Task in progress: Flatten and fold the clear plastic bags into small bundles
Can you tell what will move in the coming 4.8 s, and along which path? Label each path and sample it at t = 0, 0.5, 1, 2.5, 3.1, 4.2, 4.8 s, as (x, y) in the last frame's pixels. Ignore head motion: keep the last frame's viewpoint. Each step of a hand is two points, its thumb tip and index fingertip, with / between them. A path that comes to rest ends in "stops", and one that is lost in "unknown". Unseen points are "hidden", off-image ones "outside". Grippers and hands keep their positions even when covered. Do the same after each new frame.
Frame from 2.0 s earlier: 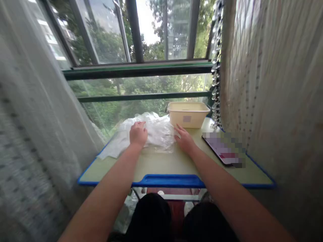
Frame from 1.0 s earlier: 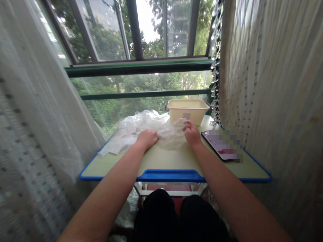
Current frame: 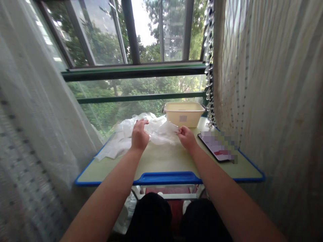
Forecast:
clear plastic bag: (164, 133) (166, 136) (163, 139) (171, 153) (172, 159) (173, 157) (178, 162)
left hand: (143, 132)/(149, 122) (161, 143)/(159, 134) (150, 133)/(150, 135) (164, 137)/(161, 129) (167, 141)/(168, 140) (165, 138)/(165, 133) (170, 149)/(170, 148)
right hand: (177, 132)/(180, 133) (176, 132)/(179, 132) (175, 134)/(178, 133) (180, 136)/(179, 136) (174, 141)/(172, 140) (178, 135)/(179, 131) (186, 141)/(183, 138)

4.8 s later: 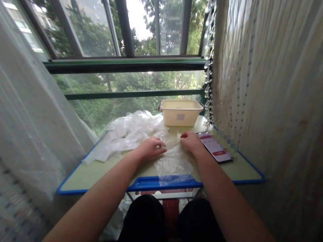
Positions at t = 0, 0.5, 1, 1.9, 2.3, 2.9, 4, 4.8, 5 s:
clear plastic bag: (175, 163) (174, 170) (168, 169) (175, 165) (174, 167) (176, 167) (177, 169) (177, 165) (175, 164)
left hand: (167, 150)/(166, 149) (168, 150)/(166, 153) (168, 145)/(172, 137) (164, 148)/(166, 138) (166, 145)/(166, 148) (165, 144)/(171, 144) (166, 145)/(163, 146) (161, 137)/(160, 138) (160, 135)/(161, 132)
right hand: (183, 140)/(181, 138) (178, 143)/(175, 141) (183, 146)/(180, 146) (182, 143)/(179, 142) (185, 149)/(179, 145) (177, 144)/(174, 144) (178, 142)/(179, 143) (178, 135)/(178, 134) (178, 136)/(178, 136)

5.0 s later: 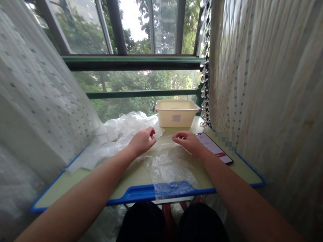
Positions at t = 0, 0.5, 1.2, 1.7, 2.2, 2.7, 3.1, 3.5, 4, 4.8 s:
clear plastic bag: (171, 169) (172, 174) (170, 172) (168, 171) (169, 170) (168, 167) (169, 169) (169, 167) (166, 161) (166, 166)
left hand: (154, 138)/(155, 135) (162, 153)/(162, 142) (161, 153)/(161, 144) (160, 149)/(160, 144) (161, 144)/(159, 147) (161, 143)/(162, 145) (162, 143)/(164, 142) (155, 138)/(156, 137) (149, 132)/(150, 133) (156, 139)/(156, 138)
right hand: (173, 139)/(173, 139) (173, 154)/(169, 153) (170, 150)/(167, 150) (170, 148)/(167, 148) (175, 144)/(173, 141) (176, 141)/(175, 138) (178, 139)/(177, 137) (182, 137)/(180, 136) (183, 138)/(181, 137) (169, 151)/(167, 145)

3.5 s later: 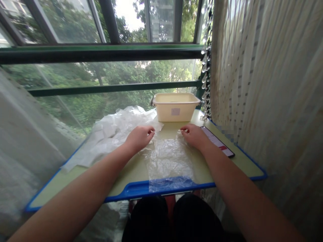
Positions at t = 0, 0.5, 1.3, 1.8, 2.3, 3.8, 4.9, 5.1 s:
clear plastic bag: (169, 162) (166, 156) (167, 161) (167, 162) (164, 161) (169, 165) (168, 168) (168, 169)
left hand: (155, 133)/(155, 132) (148, 127)/(149, 128) (156, 133)/(156, 133) (148, 153)/(136, 151) (141, 148)/(145, 141) (153, 153)/(147, 149) (153, 161)/(151, 157) (153, 163)/(153, 156)
right hand: (183, 131)/(181, 130) (183, 132)/(182, 131) (170, 146)/(167, 140) (168, 137)/(168, 141) (170, 135)/(170, 138) (170, 135)/(170, 138) (172, 140)/(170, 143) (172, 146)/(168, 147)

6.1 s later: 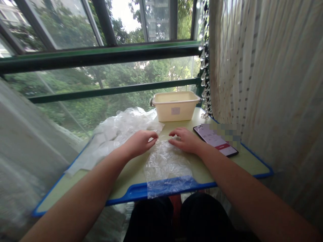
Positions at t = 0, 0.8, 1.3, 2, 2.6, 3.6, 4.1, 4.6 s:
left hand: (156, 140)/(158, 141) (152, 140)/(157, 141) (158, 147)/(156, 145) (163, 149)/(160, 144) (162, 154)/(166, 150) (165, 148)/(166, 146) (163, 153)/(165, 146) (167, 151)/(171, 146)
right hand: (170, 141)/(169, 137) (164, 151)/(163, 148) (165, 151)/(163, 151) (170, 146)/(167, 145) (170, 150)/(170, 150) (176, 134)/(176, 135) (174, 133)/(172, 127) (182, 133)/(179, 132)

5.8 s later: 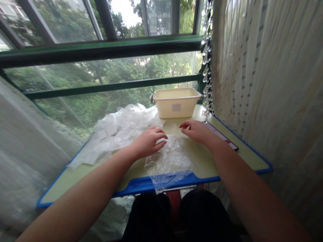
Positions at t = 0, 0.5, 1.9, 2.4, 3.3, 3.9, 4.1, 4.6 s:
clear plastic bag: (170, 161) (169, 162) (168, 165) (170, 168) (168, 166) (166, 168) (166, 168) (165, 171)
left hand: (166, 142)/(168, 141) (163, 140)/(164, 140) (166, 152)/(168, 139) (167, 157)/(166, 142) (156, 145)/(152, 148) (153, 144)/(152, 147) (153, 144)/(152, 146) (160, 144)/(166, 140)
right hand: (182, 129)/(180, 128) (174, 139)/(172, 136) (168, 145)/(163, 136) (168, 148)/(163, 135) (171, 141)/(169, 138) (172, 142)/(172, 141) (168, 139)/(165, 136) (169, 147)/(163, 147)

